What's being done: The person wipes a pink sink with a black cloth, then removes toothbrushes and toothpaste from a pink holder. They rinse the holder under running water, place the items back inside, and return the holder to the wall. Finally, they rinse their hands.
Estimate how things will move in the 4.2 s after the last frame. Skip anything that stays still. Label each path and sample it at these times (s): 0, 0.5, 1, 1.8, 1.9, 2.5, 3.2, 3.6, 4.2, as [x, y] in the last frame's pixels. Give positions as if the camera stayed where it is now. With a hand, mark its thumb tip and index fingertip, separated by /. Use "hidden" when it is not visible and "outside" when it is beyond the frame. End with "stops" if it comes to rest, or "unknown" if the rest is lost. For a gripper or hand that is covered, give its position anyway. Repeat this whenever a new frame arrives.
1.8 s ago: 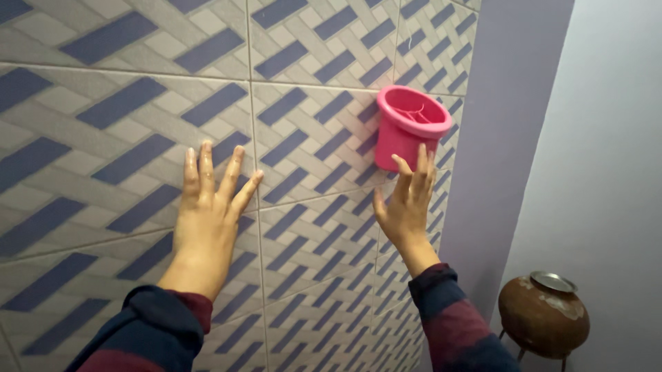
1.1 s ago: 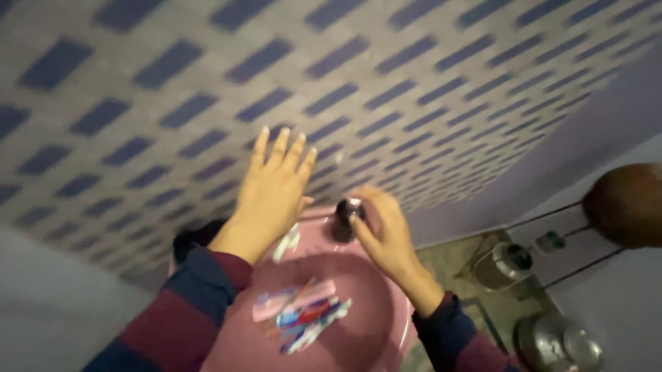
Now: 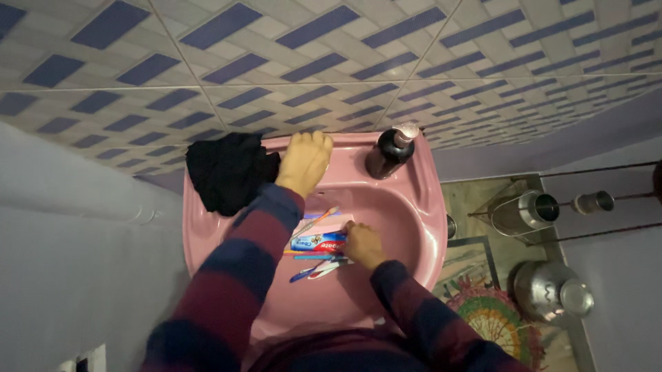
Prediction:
Colgate toothpaste tube: [319, 242] [336, 232] [280, 249] [270, 248] [271, 248] [265, 253] [270, 253] [268, 253] [297, 267]
left hand: [320, 155]/[321, 144] [326, 170]/[312, 144] [293, 231]/[297, 231] [274, 218]/[281, 218] [275, 218]/[281, 217] [267, 220]/[275, 216] [255, 217]/[273, 214] [262, 218]/[280, 216] [284, 213]/[290, 210]
right hand: [342, 246]/[348, 230] [342, 234]/[337, 217] [318, 187]/[321, 176] [328, 163]/[311, 144] [329, 164]/[311, 144] [329, 174]/[338, 152] [324, 184]/[314, 182] [328, 190]/[323, 189] [249, 215]/[266, 227]

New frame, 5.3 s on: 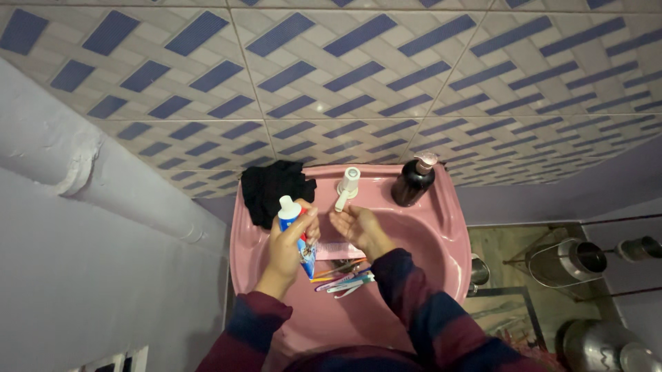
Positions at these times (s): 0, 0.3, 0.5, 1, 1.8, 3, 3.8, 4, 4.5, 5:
Colgate toothpaste tube: [301, 238] [300, 240] [302, 244] [310, 242] [298, 249] [322, 217] [317, 196] [313, 196] [318, 195] [349, 185]
left hand: [313, 212]/[311, 218] [314, 218]/[314, 221] [316, 222]/[316, 224] [331, 239]/[311, 224] [296, 217]/[293, 222] [335, 224]/[336, 225] [328, 220]/[319, 232] [324, 218]/[319, 227] [324, 219]/[322, 220] [348, 227]/[350, 229]
right hand: [351, 207]/[341, 207] [345, 207]/[337, 206] [347, 212]/[338, 211] [353, 214]/[341, 212] [351, 212]/[342, 210] [319, 209]/[320, 190] [343, 180]/[350, 163] [339, 174]/[352, 167] [332, 203]/[323, 154] [363, 168]/[352, 156]

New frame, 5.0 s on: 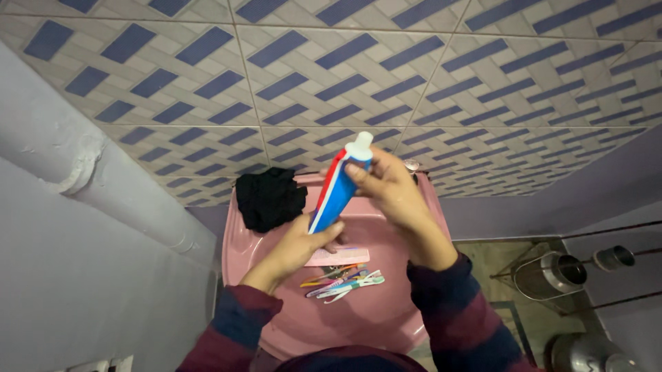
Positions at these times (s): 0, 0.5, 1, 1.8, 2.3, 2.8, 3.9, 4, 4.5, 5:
Colgate toothpaste tube: [338, 187] [378, 177] [358, 225] [439, 184] outside hidden hidden hidden hidden hidden
white tap knob: [343, 186] [356, 188] stops
left hand: [338, 229]/[339, 232] [324, 207]/[329, 211] [342, 247]/[333, 208] [415, 210]/[410, 195] [584, 40]/outside outside outside outside outside [428, 102]/[442, 9]
right hand: [350, 168]/[341, 159] [391, 177]/[387, 166] [368, 221]/[366, 217] [450, 169]/[462, 147] outside unknown

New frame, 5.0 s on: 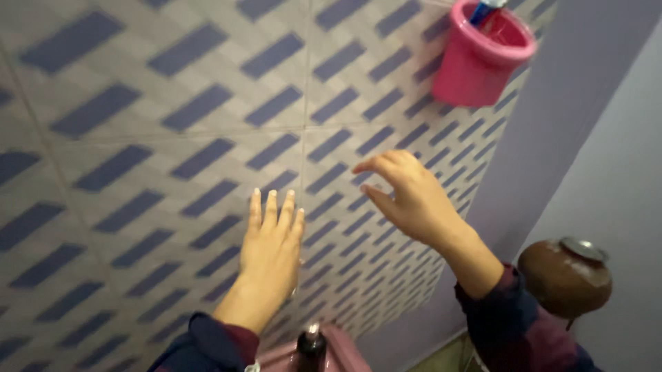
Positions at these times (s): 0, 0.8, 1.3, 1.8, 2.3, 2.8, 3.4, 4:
white tap knob: [250, 327] [250, 327] [239, 330] [236, 327] [240, 330] [246, 331] stops
left hand: [299, 258]/[300, 206] outside outside outside outside outside outside outside
right hand: [366, 192]/[361, 171] outside [236, 341]/[239, 323] [244, 347]/[235, 334] [247, 347]/[236, 335] [252, 351]/[239, 318] outside outside

